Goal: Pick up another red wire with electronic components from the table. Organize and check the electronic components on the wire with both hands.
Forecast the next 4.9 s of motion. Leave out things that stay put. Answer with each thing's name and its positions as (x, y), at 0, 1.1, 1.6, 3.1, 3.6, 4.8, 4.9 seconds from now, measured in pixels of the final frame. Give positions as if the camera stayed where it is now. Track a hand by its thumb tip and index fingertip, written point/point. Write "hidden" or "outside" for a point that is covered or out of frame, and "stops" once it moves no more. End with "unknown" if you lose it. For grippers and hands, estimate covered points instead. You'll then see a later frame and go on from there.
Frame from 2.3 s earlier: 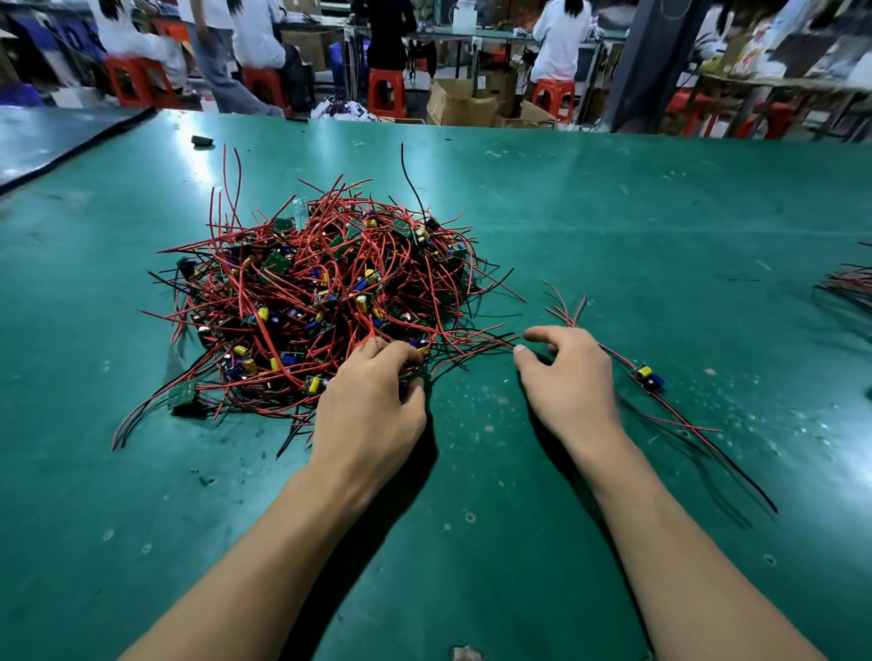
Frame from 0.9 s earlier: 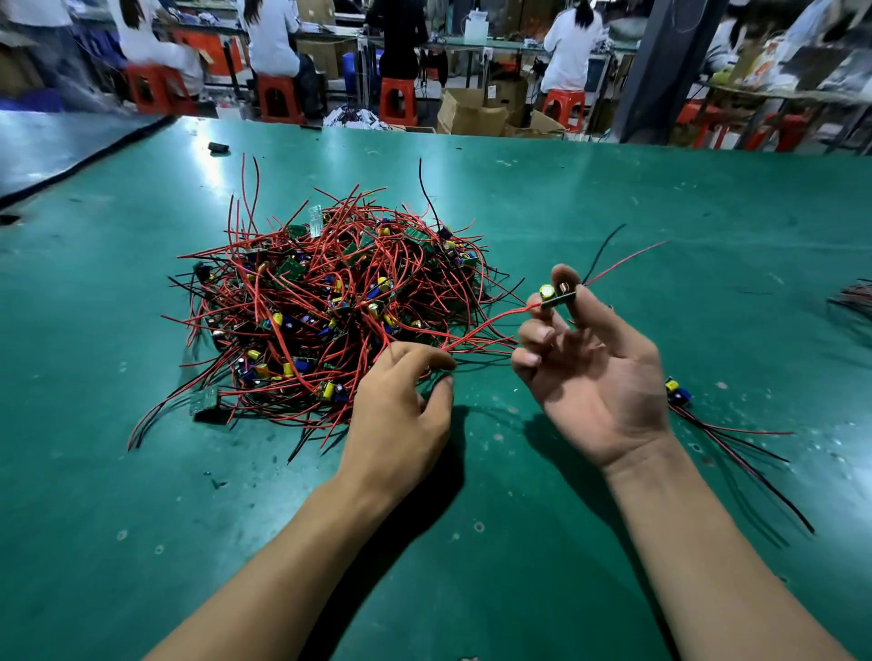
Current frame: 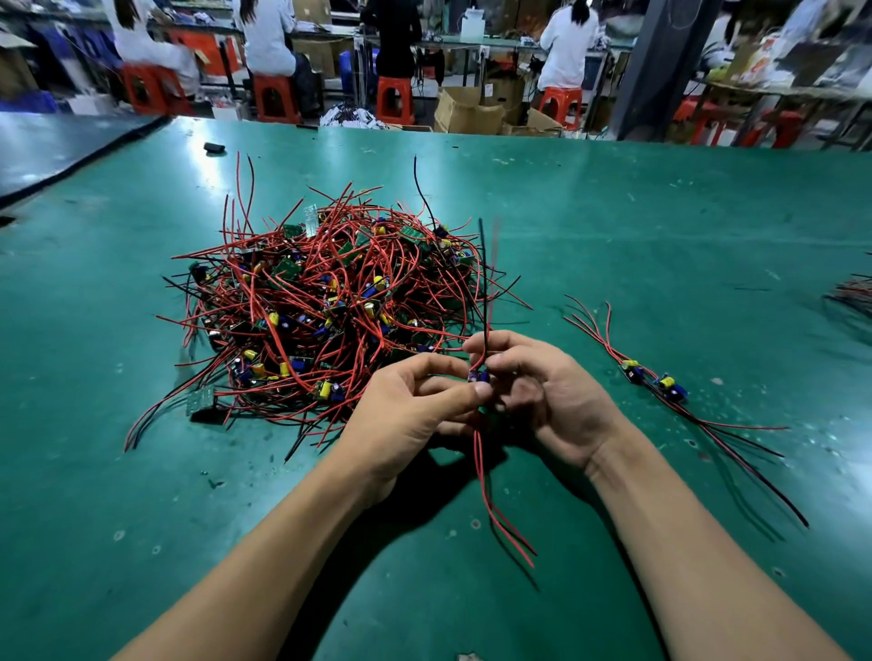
red and black wire with small circuit board: (480, 377) (464, 401) (464, 409) (464, 416) (462, 417) (503, 308) (478, 324)
left hand: (488, 391)/(473, 376) (465, 385)/(483, 384) (467, 391)/(484, 398) (482, 399)/(489, 406) (476, 399)/(485, 408) (456, 351)/(471, 335) (461, 342)/(477, 335)
right hand: (481, 366)/(465, 349) (457, 366)/(453, 360) (458, 370)/(454, 385) (550, 307)/(547, 327) (555, 304)/(554, 324) (519, 315)/(519, 305) (483, 341)/(491, 323)

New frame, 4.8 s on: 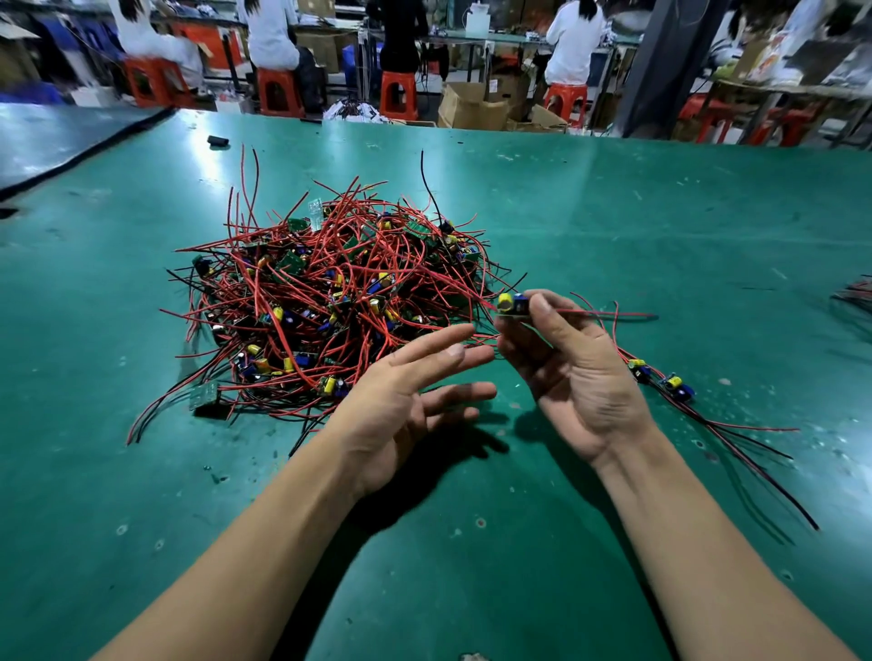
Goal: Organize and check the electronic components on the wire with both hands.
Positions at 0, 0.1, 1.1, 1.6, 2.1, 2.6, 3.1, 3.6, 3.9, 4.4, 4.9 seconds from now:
red and black wire with small circuit board: (512, 304) (486, 320) (469, 380) (469, 394) (466, 393) (464, 395) (471, 395) (467, 394) (463, 397) stops
left hand: (464, 347)/(478, 331) (470, 337)/(485, 331) (485, 350)/(476, 371) (478, 372)/(480, 396) (469, 374)/(483, 383) (471, 370)/(484, 378) (479, 374)/(497, 383) (477, 376)/(484, 376) (472, 375)/(483, 381) (465, 369)/(478, 385) (471, 366)/(481, 381)
right hand: (528, 311)/(528, 301) (492, 338)/(500, 319) (479, 368)/(464, 349) (468, 360)/(454, 364) (467, 348)/(474, 365) (465, 355)/(463, 363) (473, 345)/(476, 357) (485, 349)/(473, 348) (467, 370)/(464, 363) (461, 358)/(465, 366) (474, 328)/(473, 342)

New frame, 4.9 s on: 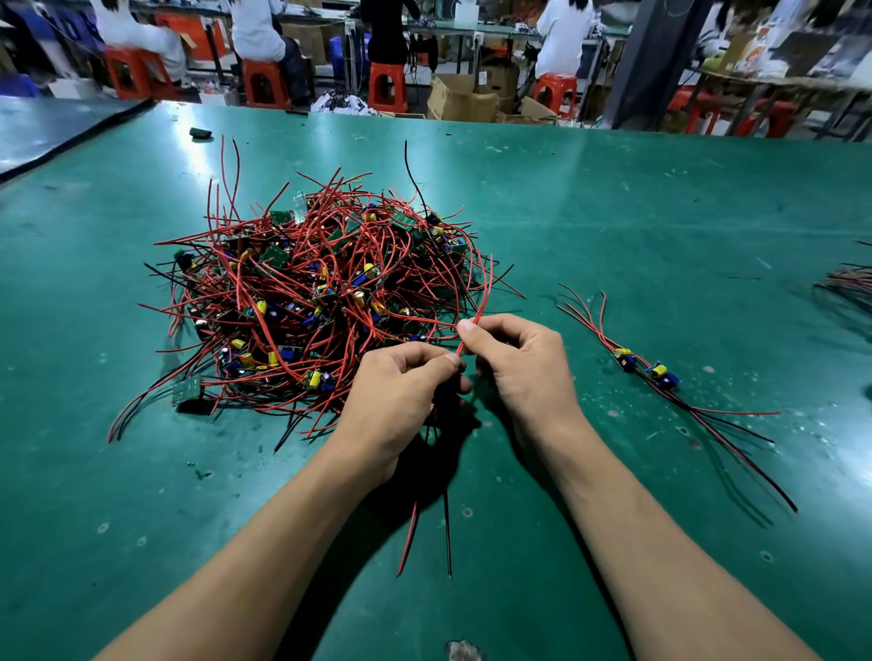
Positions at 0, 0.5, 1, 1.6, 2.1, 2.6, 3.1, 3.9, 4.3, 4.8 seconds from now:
red and black wire with small circuit board: (444, 387) (444, 393) (444, 395) (444, 399) (441, 393) (441, 391) (448, 404) (467, 341) (577, 335) (592, 338)
left hand: (456, 358)/(467, 372) (461, 363)/(467, 378) (461, 366)/(466, 379) (458, 374)/(463, 385) (453, 368)/(461, 378) (458, 368)/(468, 377) (468, 381)/(475, 395) (408, 304)/(467, 321) (412, 344)/(412, 319) (408, 347)/(411, 330)
right hand: (459, 319)/(458, 334) (499, 306)/(504, 315) (527, 299)/(522, 309) (538, 297)/(534, 309) (522, 287)/(496, 317) (467, 317)/(462, 332) (527, 298)/(520, 322) (446, 346)/(456, 329) (557, 324)/(567, 325) (518, 337)/(527, 325)

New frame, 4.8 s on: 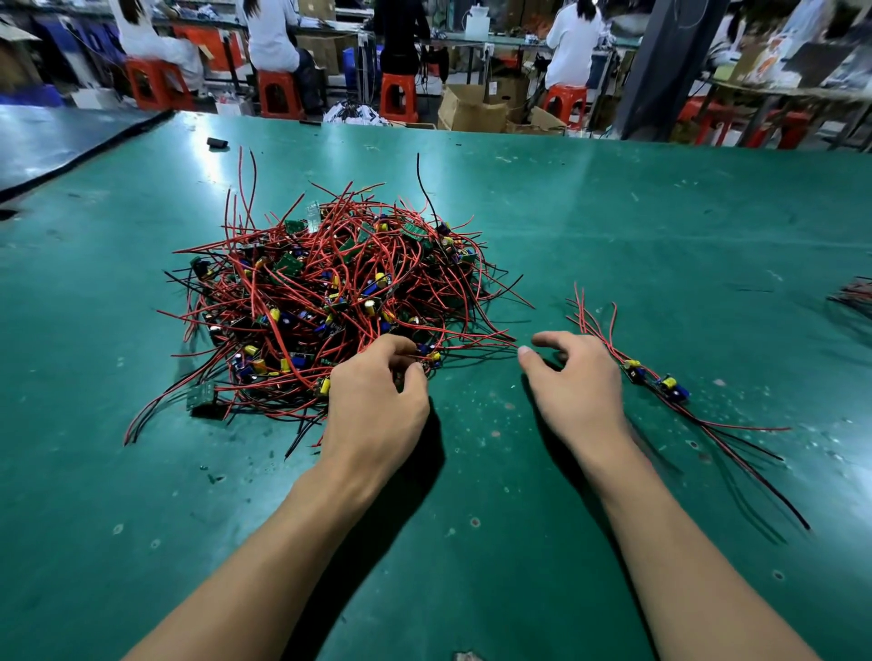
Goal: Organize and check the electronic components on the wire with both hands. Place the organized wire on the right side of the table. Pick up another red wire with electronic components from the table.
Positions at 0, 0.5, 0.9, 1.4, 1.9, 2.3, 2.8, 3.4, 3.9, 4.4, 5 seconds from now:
red and black wire with small circuit board: (429, 357) (444, 362) (469, 358) (530, 344) (476, 374) (469, 379) (483, 378) (464, 395) (465, 404) (462, 406) (469, 422)
left hand: (417, 357)/(421, 340) (428, 342)/(428, 324) (445, 364)/(448, 298) (438, 343)/(442, 354) (464, 359)/(485, 352) (462, 364)/(468, 351) (477, 363)/(469, 361) (471, 375)/(487, 383) (471, 383)/(487, 391) (472, 382)/(491, 390) (489, 405)/(498, 422)
right hand: (527, 348)/(535, 337) (474, 357)/(475, 322) (479, 351)/(476, 345) (504, 346)/(486, 325) (461, 362)/(467, 361) (471, 347)/(452, 346) (479, 335)/(462, 342) (462, 353)/(466, 371) (458, 359)/(440, 363) (455, 351)/(453, 377) (527, 307)/(512, 324)

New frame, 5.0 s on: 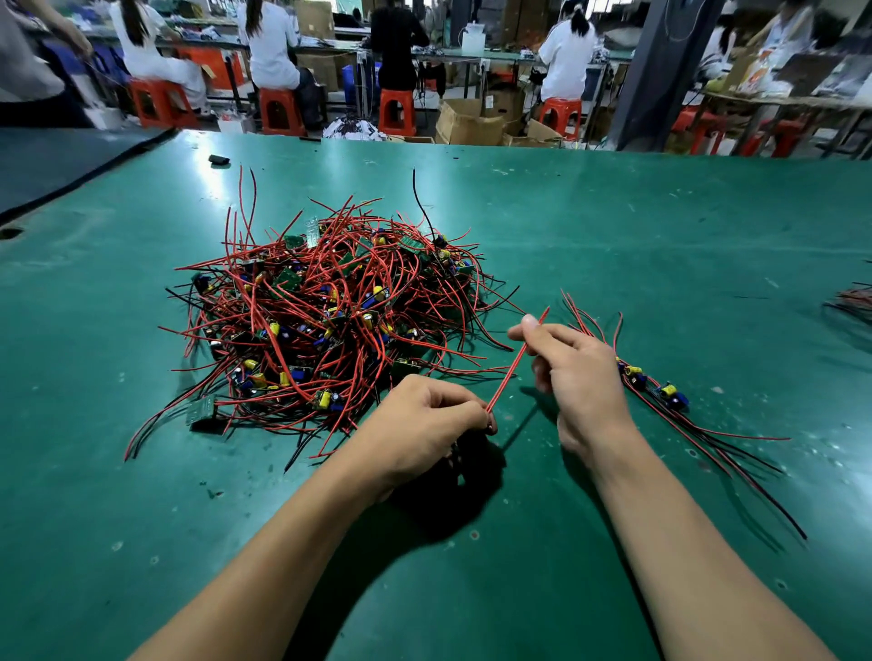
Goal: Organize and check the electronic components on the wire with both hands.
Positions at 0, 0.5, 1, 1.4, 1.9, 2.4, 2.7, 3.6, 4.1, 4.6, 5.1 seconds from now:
red and black wire with small circuit board: (466, 433) (462, 436) (462, 423) (459, 401) (571, 298) (456, 370) (465, 381) (472, 419) (451, 422) (446, 428) (450, 430)
left hand: (485, 416)/(495, 433) (484, 420)/(493, 436) (475, 398)/(480, 394) (462, 364)/(459, 349) (454, 350)/(459, 376) (446, 352)/(454, 363) (458, 361)/(473, 374) (473, 395)/(483, 396) (458, 398)/(468, 398) (465, 402)/(468, 411) (473, 404)/(475, 413)
right hand: (522, 318)/(508, 336) (545, 309)/(531, 334) (544, 300)/(506, 339) (457, 409)/(442, 378) (560, 308)/(578, 297) (461, 393)/(467, 374) (479, 350)/(475, 353) (467, 381)/(468, 374) (453, 382)/(439, 384) (469, 370)/(467, 381) (492, 347)/(486, 341)

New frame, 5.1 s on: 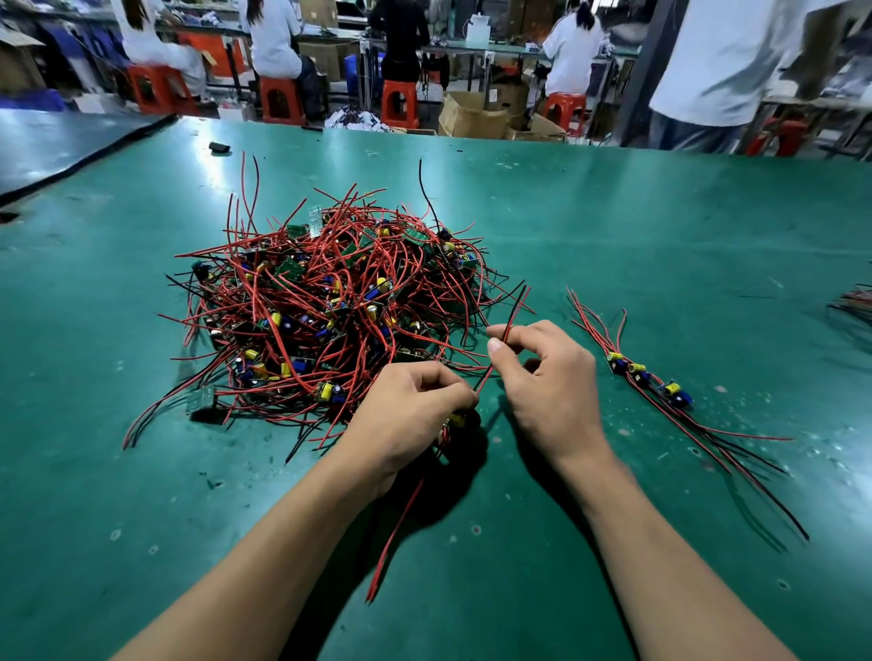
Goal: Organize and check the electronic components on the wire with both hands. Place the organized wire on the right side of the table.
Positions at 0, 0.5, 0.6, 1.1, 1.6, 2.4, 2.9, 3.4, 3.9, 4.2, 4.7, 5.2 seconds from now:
red and black wire with small circuit board: (452, 424) (457, 425) (450, 424) (453, 437) (466, 415) (483, 387) (487, 370) (605, 366) (610, 370) (615, 374) (623, 380) hidden
red and black wire with small circuit board: hidden hidden hidden hidden hidden hidden hidden hidden hidden (423, 380) (480, 381) (539, 321)
left hand: (476, 397)/(479, 407) (477, 403)/(479, 412) (470, 402)/(476, 410) (479, 425)/(479, 429) (472, 379)/(482, 388) (470, 382)/(474, 365) (466, 375)/(473, 359) (430, 381)/(429, 340) (423, 377)/(416, 344) (444, 376)/(446, 360) (481, 386)/(487, 353) (472, 376)/(481, 386)
right hand: (496, 341)/(490, 335) (533, 316)/(526, 324) (534, 313)/(520, 334) (539, 312)/(528, 339) (545, 305)/(508, 329) (504, 322)/(491, 342) (492, 370)/(487, 354) (579, 368)/(581, 352) (547, 351)/(543, 352) (533, 342)/(528, 347) (476, 344)/(474, 364) (552, 323)/(516, 300)

